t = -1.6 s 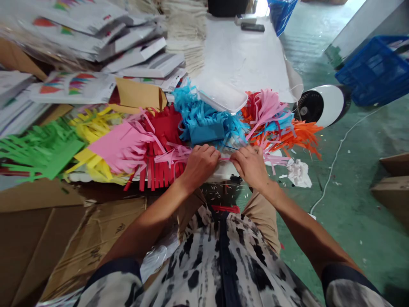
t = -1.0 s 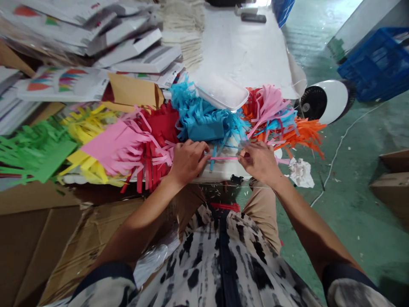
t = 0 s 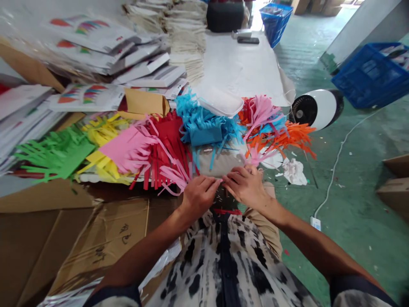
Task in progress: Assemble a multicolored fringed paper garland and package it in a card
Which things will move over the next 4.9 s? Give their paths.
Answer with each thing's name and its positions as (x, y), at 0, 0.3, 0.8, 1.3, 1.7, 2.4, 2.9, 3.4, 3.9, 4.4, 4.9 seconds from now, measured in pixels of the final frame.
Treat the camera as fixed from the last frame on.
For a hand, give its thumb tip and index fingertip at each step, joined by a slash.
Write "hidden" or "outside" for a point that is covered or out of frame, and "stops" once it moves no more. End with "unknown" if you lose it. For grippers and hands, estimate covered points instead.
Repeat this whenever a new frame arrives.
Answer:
pink fringed paper tassel: (220, 179) (220, 178) (225, 183) (217, 163) (222, 172) (211, 170) (209, 167) (223, 174) (231, 180) (228, 177) (240, 174)
left hand: (217, 186)/(222, 183) (225, 177)/(228, 178) (234, 171)/(229, 173) (212, 134)/(205, 137) (233, 156)/(226, 159) (212, 152)/(206, 154) (208, 147)/(208, 149) (227, 162)/(228, 165) (234, 178)/(237, 179) (231, 179)/(226, 175) (242, 175)/(242, 176)
right hand: (225, 182)/(224, 181) (236, 173)/(224, 174) (234, 158)/(229, 161) (223, 168)/(227, 177) (226, 146)/(225, 146) (223, 106)/(223, 106) (218, 116)/(220, 121) (234, 162)/(234, 160) (240, 177)/(240, 181) (243, 171)/(243, 173) (247, 168)/(248, 173)

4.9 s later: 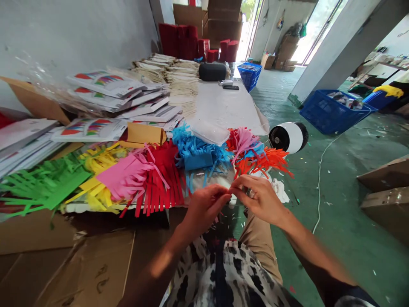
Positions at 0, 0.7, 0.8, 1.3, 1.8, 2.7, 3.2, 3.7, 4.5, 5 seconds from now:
pink fringed paper tassel: (229, 194) (257, 119) (258, 119) (241, 137) (236, 142) (235, 146) stops
left hand: (230, 194)/(230, 196) (218, 194)/(218, 182) (219, 197)/(221, 189) (216, 199)/(220, 199) (212, 203)/(217, 204) (211, 216)/(214, 217) (152, 212)/(156, 215) (116, 187)/(123, 182) (93, 185)/(99, 183) (88, 183)/(87, 183)
right hand: (233, 188)/(235, 192) (261, 136)/(257, 124) (249, 143)/(239, 134) (236, 152)/(235, 153) (235, 162)/(228, 160) (233, 177)/(226, 173) (201, 184)/(201, 185) (190, 192)/(189, 193) (209, 187)/(207, 186) (272, 189)/(274, 193)

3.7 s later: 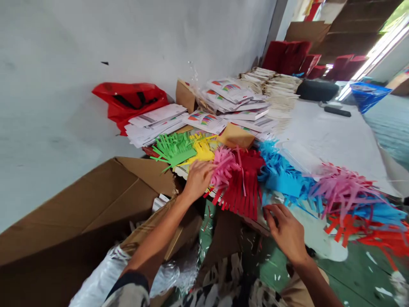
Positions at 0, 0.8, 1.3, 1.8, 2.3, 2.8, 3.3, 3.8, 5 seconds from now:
yellow fringed paper sheet: (201, 152) (200, 158) (201, 159) (198, 159) (194, 158) (193, 156) (193, 154) (195, 145) (326, 287)
left hand: (214, 171)/(218, 169) (198, 161)/(199, 160) (195, 158)/(193, 157) (193, 158)/(194, 158) (190, 155)/(191, 156) (184, 153)/(188, 154) (185, 154)/(186, 149) (187, 154)/(192, 150) (302, 235)/(304, 214)
right hand: (268, 212)/(263, 210) (296, 221)/(289, 217) (405, 291)/(400, 297) (322, 213)/(324, 214) (200, 154)/(202, 154) (204, 151)/(203, 154) (201, 144)/(200, 145) (199, 123)/(199, 126) (353, 268)/(306, 241)

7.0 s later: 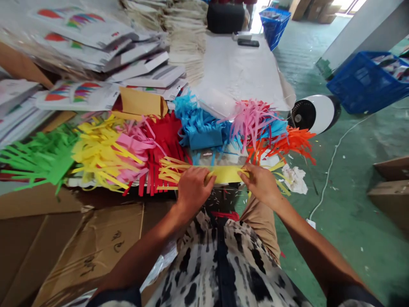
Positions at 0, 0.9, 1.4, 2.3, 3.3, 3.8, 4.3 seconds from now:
left hand: (213, 176)/(209, 179) (212, 171)/(211, 162) (231, 196)/(235, 179) (222, 184)/(224, 178) (223, 183)/(226, 178) (214, 170)/(208, 174) (213, 170)/(208, 174)
right hand: (240, 172)/(241, 173) (239, 172)/(242, 175) (271, 165)/(267, 157) (241, 188)/(234, 178) (238, 181)/(234, 180) (242, 174)/(245, 175) (242, 170)/(246, 176)

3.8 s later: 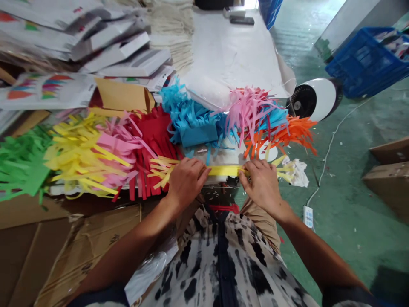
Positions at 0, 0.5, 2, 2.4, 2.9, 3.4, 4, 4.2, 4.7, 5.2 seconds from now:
yellow fringed paper sheet: (224, 171) (224, 170) (229, 170) (226, 168) (224, 167) (227, 168) (232, 167) (228, 166) (226, 167) (231, 165)
left hand: (209, 168)/(204, 172) (209, 168)/(203, 172) (219, 175)/(219, 177) (219, 172)/(215, 174) (211, 168)/(205, 170) (219, 174)/(225, 170) (223, 171)/(222, 173) (220, 168)/(220, 169) (216, 166)/(211, 167) (223, 167)/(227, 165)
right hand: (240, 171)/(243, 171) (239, 166)/(245, 172) (236, 174)/(233, 172) (235, 169)/(235, 168) (238, 164)/(240, 166) (238, 172)/(231, 171) (246, 175)/(240, 167) (236, 171)/(233, 166) (237, 164)/(240, 165) (237, 165)/(234, 164)

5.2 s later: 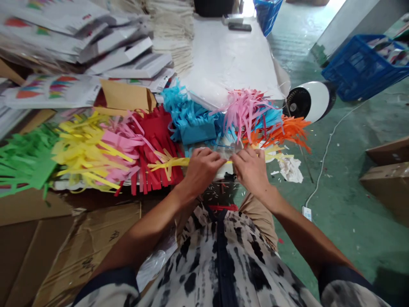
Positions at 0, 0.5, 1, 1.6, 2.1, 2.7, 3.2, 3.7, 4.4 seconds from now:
yellow fringed paper sheet: (229, 161) (224, 161) (221, 158) (208, 179) (222, 175) (205, 185) (188, 182) (185, 177) (187, 185)
left hand: (221, 163)/(225, 161) (211, 167)/(215, 165) (217, 163)/(215, 166) (226, 168)/(223, 174) (229, 159)/(224, 156) (215, 162)/(209, 164) (193, 161)/(193, 158) (188, 157)/(192, 163) (193, 159)/(196, 163)
right hand: (235, 161)/(232, 161) (236, 166)/(234, 164) (225, 159)/(227, 162) (232, 163)/(227, 164) (226, 145)/(222, 150) (212, 157)/(210, 155) (187, 149)/(191, 156) (209, 100)/(210, 101) (195, 147)/(199, 147)

